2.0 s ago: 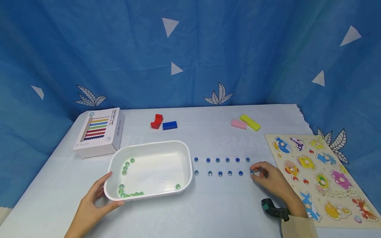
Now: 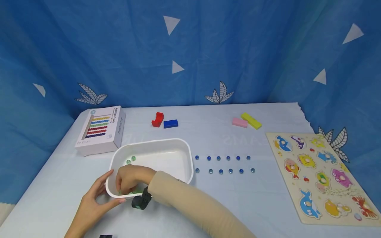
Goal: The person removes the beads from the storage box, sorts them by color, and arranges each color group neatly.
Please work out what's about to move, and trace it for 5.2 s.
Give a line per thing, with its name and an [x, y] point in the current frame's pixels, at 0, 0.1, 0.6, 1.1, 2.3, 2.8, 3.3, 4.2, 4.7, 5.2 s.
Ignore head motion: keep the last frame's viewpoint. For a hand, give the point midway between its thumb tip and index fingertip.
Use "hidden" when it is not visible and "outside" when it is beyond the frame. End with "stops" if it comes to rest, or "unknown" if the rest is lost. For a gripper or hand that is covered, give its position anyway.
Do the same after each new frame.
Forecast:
green glass bead: hidden hidden [127, 172] [197, 177] [197, 185] stops
green glass bead: hidden hidden hidden hidden hidden hidden hidden [163, 182] [206, 171] [214, 184]
right hand: [119, 195] [119, 196] [126, 176] [194, 181] [194, 189] [191, 173] [172, 182] [162, 185] [203, 175] [211, 188]

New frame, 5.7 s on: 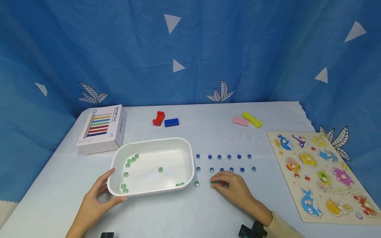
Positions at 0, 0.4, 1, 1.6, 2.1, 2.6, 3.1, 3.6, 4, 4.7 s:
green glass bead: [160, 170] [160, 170] [160, 170] [160, 170] [160, 170] [152, 171] [204, 166] [225, 181] stops
right hand: [210, 185] [209, 186] [209, 187] [191, 163] [161, 171] [152, 174] [203, 168] [224, 184] stops

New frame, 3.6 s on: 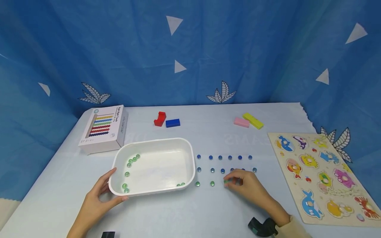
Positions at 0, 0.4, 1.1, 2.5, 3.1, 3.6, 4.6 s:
right hand: [225, 185] [224, 186] [223, 186] [139, 154] [120, 185] [122, 196] [232, 178]

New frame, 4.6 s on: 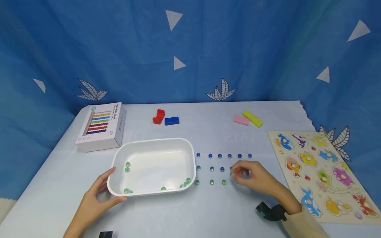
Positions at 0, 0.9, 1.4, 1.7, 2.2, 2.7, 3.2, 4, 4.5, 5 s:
green glass bead: [232, 174] [234, 181] stops
green glass bead: hidden hidden hidden hidden hidden hidden hidden [185, 160] [252, 174] [245, 181]
right hand: [232, 177] [235, 186] [235, 186] [235, 184] [193, 174] [167, 179] [163, 191] [184, 163] [250, 175] [245, 184]

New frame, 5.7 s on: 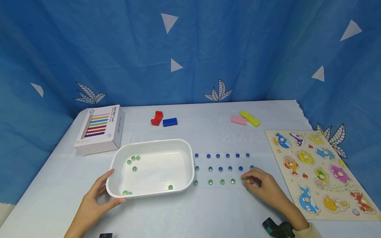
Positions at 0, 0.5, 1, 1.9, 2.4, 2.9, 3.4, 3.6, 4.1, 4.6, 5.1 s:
green glass bead: hidden hidden hidden hidden hidden hidden hidden [123, 169] [185, 150] [267, 175] [255, 179]
right hand: [243, 183] [243, 184] [243, 184] [168, 151] [121, 170] [124, 185] [128, 177] [121, 172] [182, 153] [265, 175] [256, 183]

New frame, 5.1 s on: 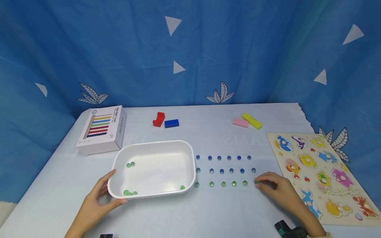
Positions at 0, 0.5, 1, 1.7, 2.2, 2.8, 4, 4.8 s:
right hand: [257, 185] [257, 185] [257, 185] [258, 186] [256, 185] [259, 183] [158, 193] [161, 157]

